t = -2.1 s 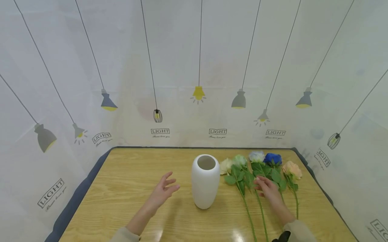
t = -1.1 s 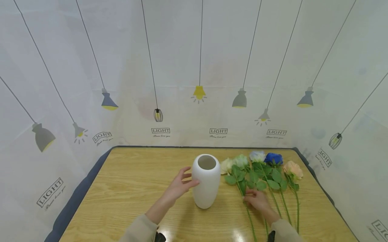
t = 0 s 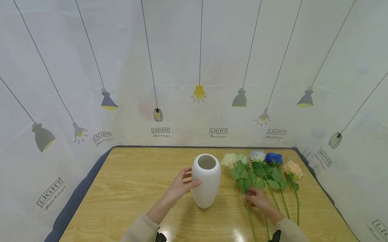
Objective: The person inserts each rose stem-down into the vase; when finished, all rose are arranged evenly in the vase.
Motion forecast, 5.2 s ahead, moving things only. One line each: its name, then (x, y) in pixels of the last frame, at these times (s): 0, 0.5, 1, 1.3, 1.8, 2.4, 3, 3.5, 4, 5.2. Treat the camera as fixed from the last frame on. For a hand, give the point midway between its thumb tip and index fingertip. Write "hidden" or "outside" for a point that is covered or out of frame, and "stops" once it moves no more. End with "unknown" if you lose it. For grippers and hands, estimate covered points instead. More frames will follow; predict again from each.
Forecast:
cream rose: (238, 175) (242, 166) (251, 159) (257, 151) (272, 141) (288, 128) (254, 119) (213, 124) (194, 135) (199, 145)
right hand: (243, 191) (242, 183) (244, 175) (245, 169) (250, 158) (254, 140) (234, 139) (213, 147) (205, 157) (225, 152)

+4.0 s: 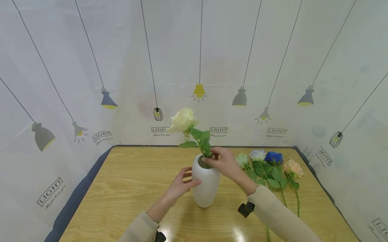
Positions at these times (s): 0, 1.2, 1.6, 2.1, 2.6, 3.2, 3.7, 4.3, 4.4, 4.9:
cream rose: (194, 134) (199, 145) stops
pale green rose: (250, 175) (250, 175) (250, 175) (250, 175) (250, 175) (249, 177) (246, 178) (244, 174) (243, 170) (245, 151)
right hand: (205, 157) (225, 151) (241, 161) (250, 170) (256, 178) (249, 183) (245, 183) (245, 178) (244, 175) (244, 163)

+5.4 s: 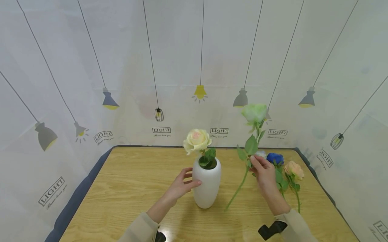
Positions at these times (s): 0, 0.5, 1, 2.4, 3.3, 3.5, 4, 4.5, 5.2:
pale green rose: (254, 140) (272, 129) (288, 115) (213, 131) (217, 135) (213, 131) (201, 130) stops
right hand: (249, 155) (259, 142) (265, 129) (212, 157) (221, 138) (215, 137) (208, 145) (207, 149) (233, 152)

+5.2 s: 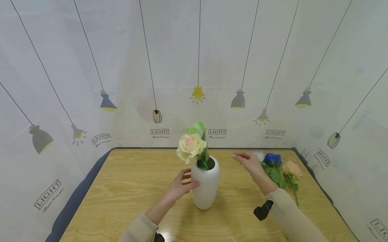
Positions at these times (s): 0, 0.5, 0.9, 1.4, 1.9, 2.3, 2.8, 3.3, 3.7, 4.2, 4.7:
pale blue rose: (259, 156) (259, 156) (259, 156) (261, 172) (254, 168) (257, 159) (254, 145) (261, 133) (279, 119) (284, 114) (276, 107)
right hand: (232, 153) (254, 167) (264, 180) (263, 184) (257, 180) (251, 175) (244, 166) (247, 151) (254, 134) (254, 130) (244, 129)

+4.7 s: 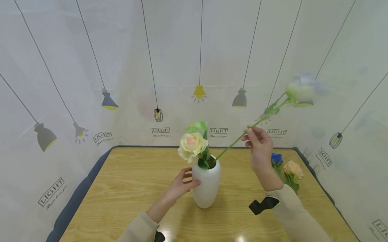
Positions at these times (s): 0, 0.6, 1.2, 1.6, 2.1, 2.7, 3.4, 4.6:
pale blue rose: (278, 107) (221, 124) (214, 130) (215, 130) (215, 130) (215, 135) stops
right hand: (245, 129) (214, 150) (213, 156) (216, 147) (213, 142) (212, 149) (230, 151) (270, 172)

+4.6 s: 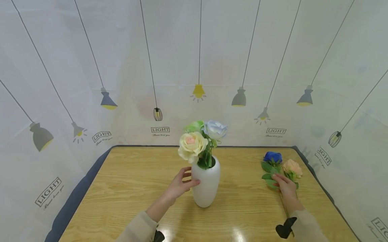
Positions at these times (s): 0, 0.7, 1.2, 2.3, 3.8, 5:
dark blue rose: (275, 171) (275, 171) (274, 174) (266, 164) (272, 126) (226, 121)
right hand: (269, 171) (281, 186) (275, 191) (263, 177) (248, 143) (215, 151)

